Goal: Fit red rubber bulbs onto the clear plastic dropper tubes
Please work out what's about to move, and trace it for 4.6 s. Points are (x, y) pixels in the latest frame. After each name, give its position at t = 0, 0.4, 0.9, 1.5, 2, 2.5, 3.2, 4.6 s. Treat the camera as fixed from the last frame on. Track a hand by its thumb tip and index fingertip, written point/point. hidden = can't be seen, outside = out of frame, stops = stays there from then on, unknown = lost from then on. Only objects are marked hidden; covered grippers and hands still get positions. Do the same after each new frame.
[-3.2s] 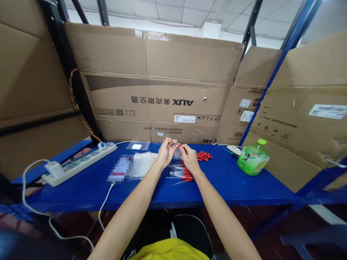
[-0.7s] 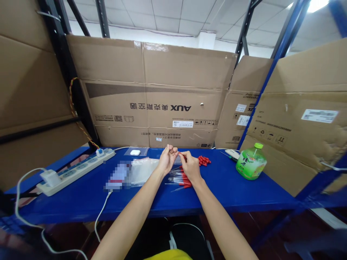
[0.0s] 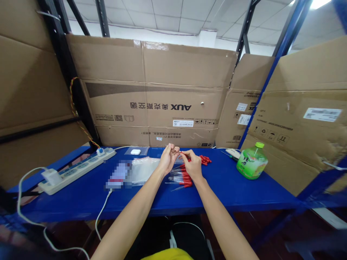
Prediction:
left hand: (172, 143)/(172, 149) (172, 144)/(172, 149) (171, 141)/(171, 149) (173, 143)/(172, 150) (164, 142)/(165, 151) (163, 143)/(163, 151) (164, 143)/(164, 152) (163, 142)/(166, 151)

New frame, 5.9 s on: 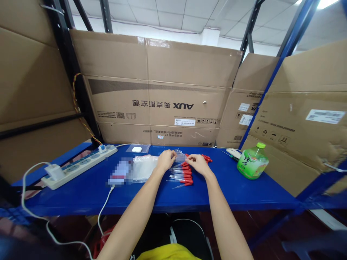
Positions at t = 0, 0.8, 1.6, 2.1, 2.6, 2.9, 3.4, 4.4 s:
red rubber bulb: hidden (204, 155) (192, 151) (188, 151) (187, 152) (187, 154) (185, 155) (183, 154)
clear plastic dropper tube: hidden hidden (181, 149) (183, 152) (182, 153) (182, 154) (180, 154) (174, 151)
left hand: (177, 157)/(176, 157) (180, 162)/(179, 163) (182, 152)/(183, 156) (185, 152)/(186, 157) (185, 153)/(185, 157) (184, 154)/(184, 157) (184, 156)/(186, 158) (168, 143)/(167, 150)
right hand: (186, 160)/(186, 163) (204, 156)/(204, 154) (193, 151)/(192, 150) (188, 153)/(187, 151) (188, 153)/(187, 152) (187, 154)/(186, 153) (186, 156)/(183, 155) (183, 156)/(183, 155)

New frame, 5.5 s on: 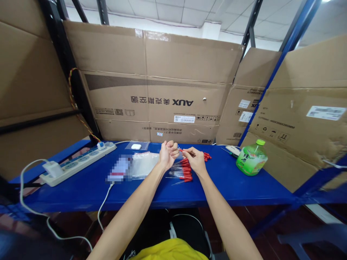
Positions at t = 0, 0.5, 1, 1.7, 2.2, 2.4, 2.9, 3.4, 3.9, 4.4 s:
red rubber bulb: (182, 151) (182, 151) (187, 159) hidden hidden hidden hidden hidden hidden hidden
clear plastic dropper tube: (174, 149) (174, 148) (178, 160) hidden hidden hidden hidden hidden hidden hidden
red rubber bulb: hidden hidden hidden hidden (209, 155) (210, 156) (196, 148) (181, 148) (176, 150) (180, 148)
left hand: (169, 140)/(169, 148) (169, 141)/(170, 147) (177, 156)/(178, 158) (177, 161)/(178, 161) (176, 154)/(176, 155) (176, 148)/(176, 149) (169, 139)/(171, 144) (165, 138)/(169, 141) (159, 137)/(164, 143) (165, 137)/(167, 146)
right hand: (183, 152)/(183, 154) (184, 152)/(183, 151) (185, 160)/(185, 161) (211, 156)/(210, 152) (210, 159)/(209, 155) (211, 159)/(210, 156) (194, 147)/(194, 146) (180, 149)/(180, 149) (176, 150)/(176, 149) (179, 149)/(179, 150)

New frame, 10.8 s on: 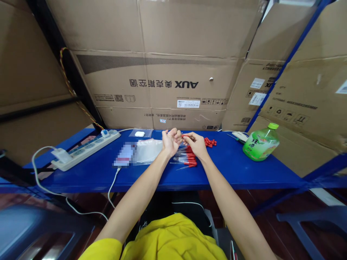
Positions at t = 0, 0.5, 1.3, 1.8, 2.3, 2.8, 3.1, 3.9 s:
red rubber bulb: (184, 135) (191, 140) hidden hidden hidden hidden hidden hidden
clear plastic dropper tube: (176, 134) (183, 140) hidden hidden hidden hidden hidden hidden
red rubber bulb: hidden hidden hidden (214, 140) (214, 139) (215, 137) (217, 137) (185, 126)
clear plastic dropper tube: hidden hidden hidden (182, 133) (177, 131) (175, 133) (179, 132) (176, 126)
left hand: (169, 128)/(172, 135) (178, 136)/(179, 137) (182, 144)/(181, 145) (179, 130)/(178, 137) (172, 126)/(174, 133) (166, 127)/(171, 133) (171, 128)/(176, 131) (175, 120)/(176, 121)
right hand: (184, 137)/(183, 136) (190, 141)/(190, 139) (212, 138)/(212, 138) (213, 141)/(213, 141) (213, 139)/(213, 138) (216, 139)/(215, 136) (218, 135)/(217, 134) (185, 128)/(184, 125)

